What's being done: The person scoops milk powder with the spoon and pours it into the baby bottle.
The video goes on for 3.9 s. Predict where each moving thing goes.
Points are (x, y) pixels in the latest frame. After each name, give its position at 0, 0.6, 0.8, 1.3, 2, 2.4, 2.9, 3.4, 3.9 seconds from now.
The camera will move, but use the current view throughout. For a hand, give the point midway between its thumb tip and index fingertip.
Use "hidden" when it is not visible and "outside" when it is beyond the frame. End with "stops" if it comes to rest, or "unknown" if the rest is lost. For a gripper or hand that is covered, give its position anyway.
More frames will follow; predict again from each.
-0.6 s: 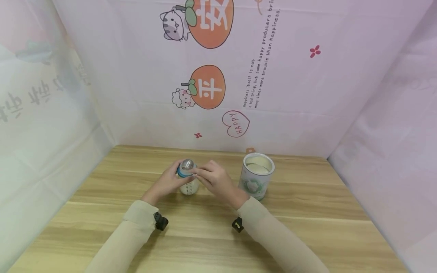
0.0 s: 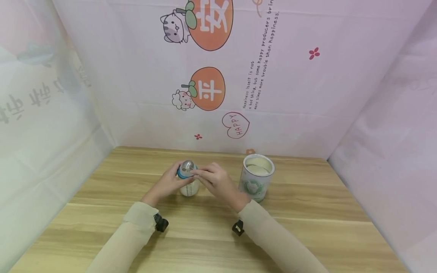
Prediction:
grey measuring spoon: (194, 168) (197, 162) (198, 160) (208, 156) (229, 157) (243, 157) (261, 158) (265, 160) (262, 164)
left hand: (196, 170) (196, 170) (196, 170) (196, 171) (197, 169) (200, 162) (222, 157) (246, 163) (258, 166)
right hand: (199, 175) (206, 159) (210, 155) (222, 149) (243, 148) (258, 146) (275, 148) (277, 151) (268, 159)

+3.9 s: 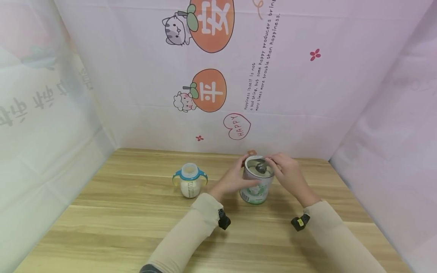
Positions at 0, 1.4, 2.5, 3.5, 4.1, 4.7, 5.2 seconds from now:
right hand: (270, 160) (261, 173) (270, 156) (280, 154) (281, 156) (282, 155) (280, 152)

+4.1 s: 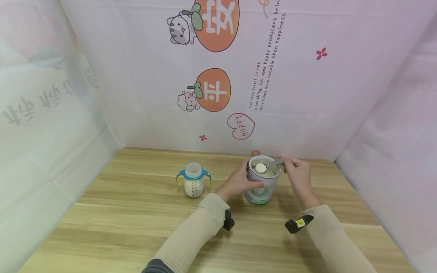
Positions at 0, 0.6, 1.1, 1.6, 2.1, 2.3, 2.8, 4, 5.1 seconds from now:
grey measuring spoon: (269, 165) (270, 163) (269, 161) (266, 158) (258, 155) (250, 154) (232, 154) (205, 159) (199, 168)
left hand: (266, 170) (266, 168) (261, 166) (249, 161) (239, 157) (234, 157) (220, 158) (203, 170) (203, 172)
right hand: (285, 157) (286, 155) (284, 152) (281, 148) (272, 145) (264, 143) (246, 143) (219, 149) (206, 169)

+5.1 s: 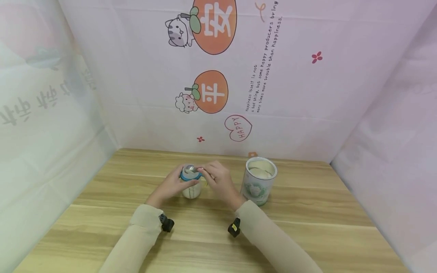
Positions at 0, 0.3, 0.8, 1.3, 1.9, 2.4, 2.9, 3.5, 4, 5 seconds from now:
grey measuring spoon: (196, 169) (195, 170) (195, 170) (195, 170) (197, 167) (202, 161) (214, 160) (227, 159) (238, 155) (264, 160)
left hand: (200, 173) (200, 173) (199, 172) (200, 173) (200, 172) (199, 172) (199, 173) (201, 165) (215, 163) (253, 171)
right hand: (202, 169) (202, 174) (202, 179) (202, 178) (204, 170) (212, 159) (225, 156) (238, 153) (252, 148) (278, 151)

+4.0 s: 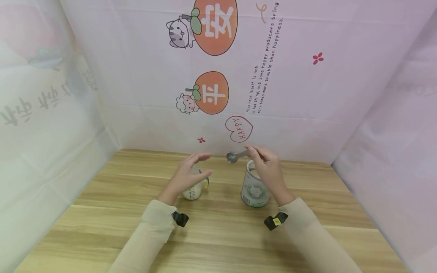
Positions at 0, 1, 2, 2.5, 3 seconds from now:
grey measuring spoon: (239, 155) (265, 161) (264, 170) stops
left hand: (215, 163) (253, 172) (264, 173) stops
right hand: (252, 149) (279, 152) (270, 163) stops

